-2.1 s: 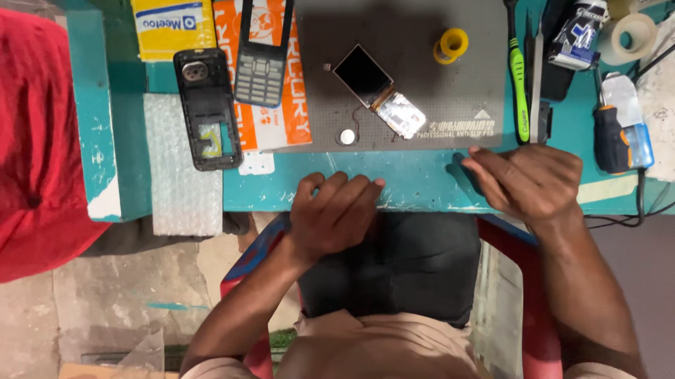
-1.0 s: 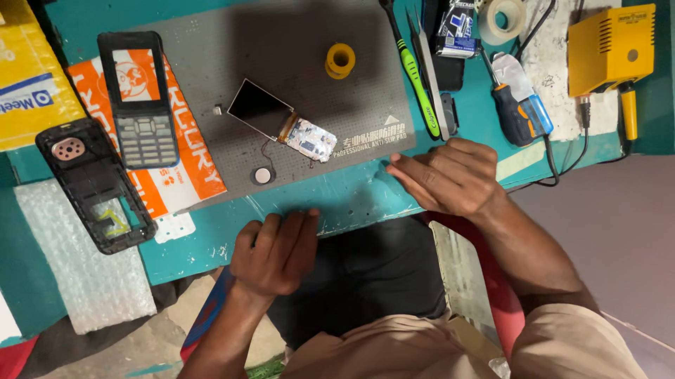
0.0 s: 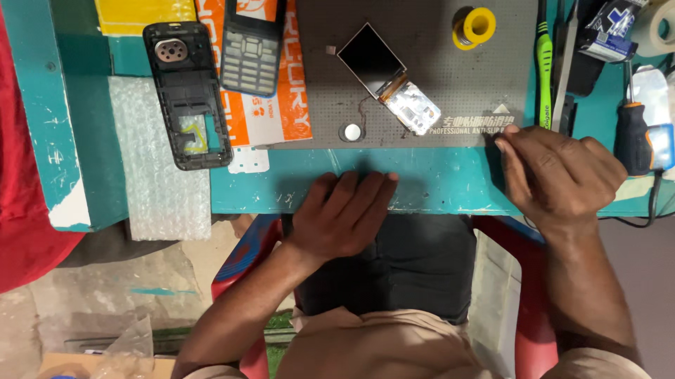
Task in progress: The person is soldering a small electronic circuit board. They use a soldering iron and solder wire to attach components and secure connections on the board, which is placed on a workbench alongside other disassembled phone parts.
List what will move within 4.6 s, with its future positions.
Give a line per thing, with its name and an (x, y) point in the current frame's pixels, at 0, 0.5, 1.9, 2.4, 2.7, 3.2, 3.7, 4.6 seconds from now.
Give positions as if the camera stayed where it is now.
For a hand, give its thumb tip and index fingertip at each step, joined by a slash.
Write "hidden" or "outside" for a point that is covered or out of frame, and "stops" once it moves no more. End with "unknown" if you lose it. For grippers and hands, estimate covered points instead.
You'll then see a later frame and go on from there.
left hand: (379, 193)/(388, 174) (373, 191)/(381, 172) (305, 172)/(299, 137) (303, 171)/(296, 131) (309, 174)/(299, 130) (317, 175)/(309, 138) (304, 169)/(300, 134) (326, 175)/(328, 156)
right hand: (500, 139)/(513, 135) (498, 141)/(509, 136) (502, 142)/(507, 140) (503, 147)/(506, 144) (504, 145)/(508, 143) (506, 151)/(513, 147) (508, 148)/(513, 144) (500, 152)/(506, 152)

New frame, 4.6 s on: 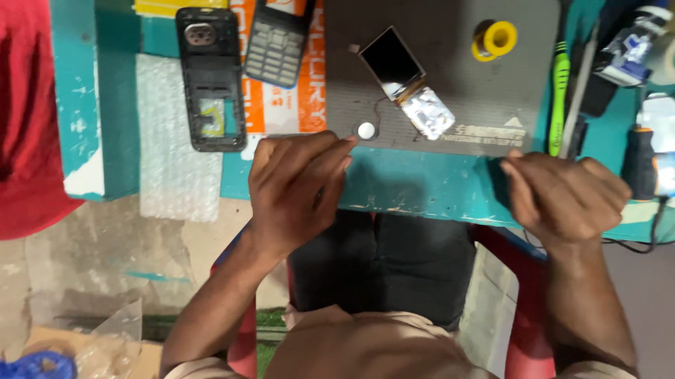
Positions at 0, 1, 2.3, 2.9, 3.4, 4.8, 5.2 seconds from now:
phone circuit board with LCD screen: (407, 85) (413, 71) (415, 93) (412, 87) (411, 89) (412, 92) (417, 93)
left hand: (344, 162)/(350, 142) (375, 137)/(378, 107) (373, 134)/(368, 110) (381, 154)/(378, 109) (385, 159)/(377, 118) stops
right hand: (512, 159)/(518, 159) (433, 140)/(453, 106) (461, 130)/(465, 118) (454, 130)/(459, 113) (454, 134)/(464, 116) (455, 130)/(462, 115) (458, 125)/(467, 113)

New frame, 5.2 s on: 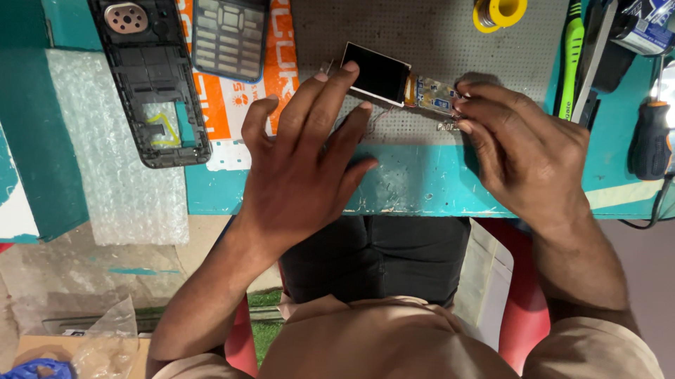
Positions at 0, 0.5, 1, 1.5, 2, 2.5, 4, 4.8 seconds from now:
phone circuit board with LCD screen: (405, 85) (406, 87) (414, 99) (434, 87) (422, 98) (410, 106) (417, 84) (417, 84)
left hand: (370, 166)/(355, 117) (358, 147)/(347, 130) (377, 156)/(354, 130) (380, 121)/(366, 98) (379, 103)/(366, 86) (370, 99)/(361, 89) (336, 62)/(351, 38) (315, 45)/(346, 36)
right hand: (456, 116)/(466, 103) (467, 116)/(468, 110) (488, 121)/(486, 111) (518, 98)/(506, 91) (497, 95)/(481, 92) (480, 111)/(485, 84) outside outside

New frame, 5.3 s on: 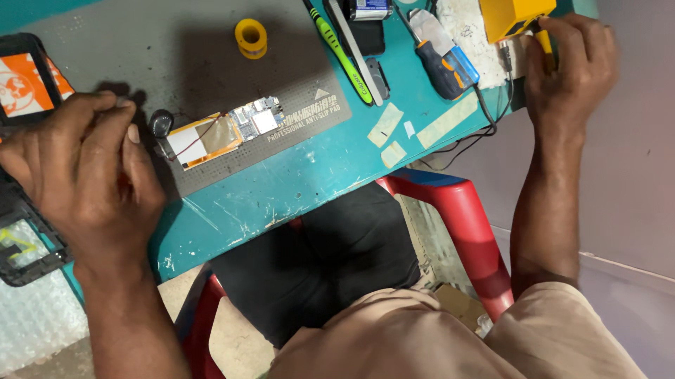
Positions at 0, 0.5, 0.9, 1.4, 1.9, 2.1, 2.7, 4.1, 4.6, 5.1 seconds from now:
phone circuit board with LCD screen: (226, 131) (226, 131) (226, 131) (205, 141) (203, 145) (203, 145) (203, 145) (210, 145) (205, 145) (212, 143)
left hand: (119, 151)/(128, 128) (117, 155)/(128, 132) (121, 152)/(130, 132) (194, 187)/(179, 168) (201, 187)/(163, 152) (210, 186)/(151, 140) (204, 181)/(144, 161) (212, 184)/(153, 162) (207, 185)/(149, 157) (210, 183)/(155, 151)
right hand: (540, 53)/(545, 35) (539, 48)/(554, 41) (547, 42)/(556, 35) (305, 169)/(306, 163) (281, 184)/(272, 176) (283, 186)/(273, 176) (287, 189)/(277, 177) (281, 184)/(275, 177) stops

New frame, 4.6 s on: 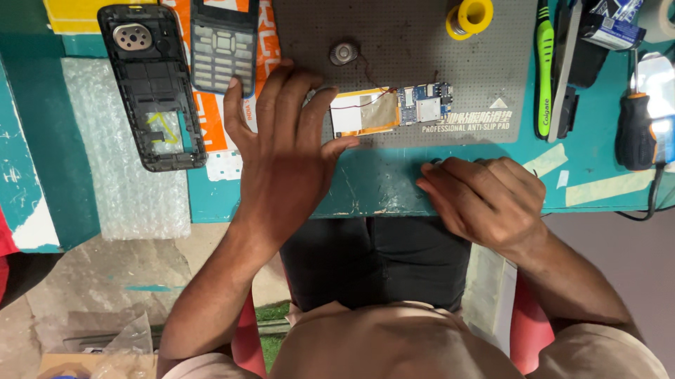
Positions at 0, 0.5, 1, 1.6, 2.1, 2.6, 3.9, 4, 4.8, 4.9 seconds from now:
phone circuit board with LCD screen: (392, 108) (398, 108) (407, 105) (424, 124) (428, 129) (427, 120) (447, 108) (449, 106) (443, 99) (434, 97)
yellow-handled soldering iron: hidden hidden outside outside hidden hidden outside outside (578, 209) (580, 203)
left hand: (358, 143)/(326, 91) (358, 142)/(334, 89) (363, 139)/(338, 93) (379, 152)/(366, 101) (382, 152)/(365, 101) (381, 143)/(362, 89) (400, 136)/(378, 79) (402, 137)/(379, 75) (398, 134)/(375, 72) (393, 135)/(366, 72)
right hand: (422, 177)/(430, 170) (426, 176)/(433, 169) (515, 202)/(511, 205) outside outside outside outside/(664, 251) outside/(653, 255) (562, 219)/(587, 206) (556, 219)/(586, 203)

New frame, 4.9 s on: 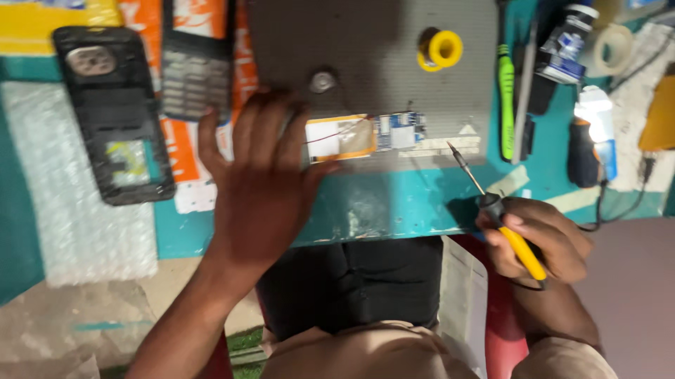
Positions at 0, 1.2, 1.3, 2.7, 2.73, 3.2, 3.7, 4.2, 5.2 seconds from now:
phone circuit board with LCD screen: (366, 135) (347, 132) stops
yellow-handled soldering iron: (500, 220) (459, 127) (458, 126) (450, 126) stops
left hand: (336, 169)/(303, 115) (323, 168)/(290, 119) (324, 167)/(289, 122) (317, 166)/(289, 123) stops
right hand: (489, 234)/(511, 217) (458, 135)/(474, 120) (457, 133)/(472, 118) (454, 133)/(468, 116) (454, 133)/(468, 116) (453, 132)/(467, 115) (454, 132)/(468, 115) (455, 131)/(469, 114) (451, 131)/(464, 114)

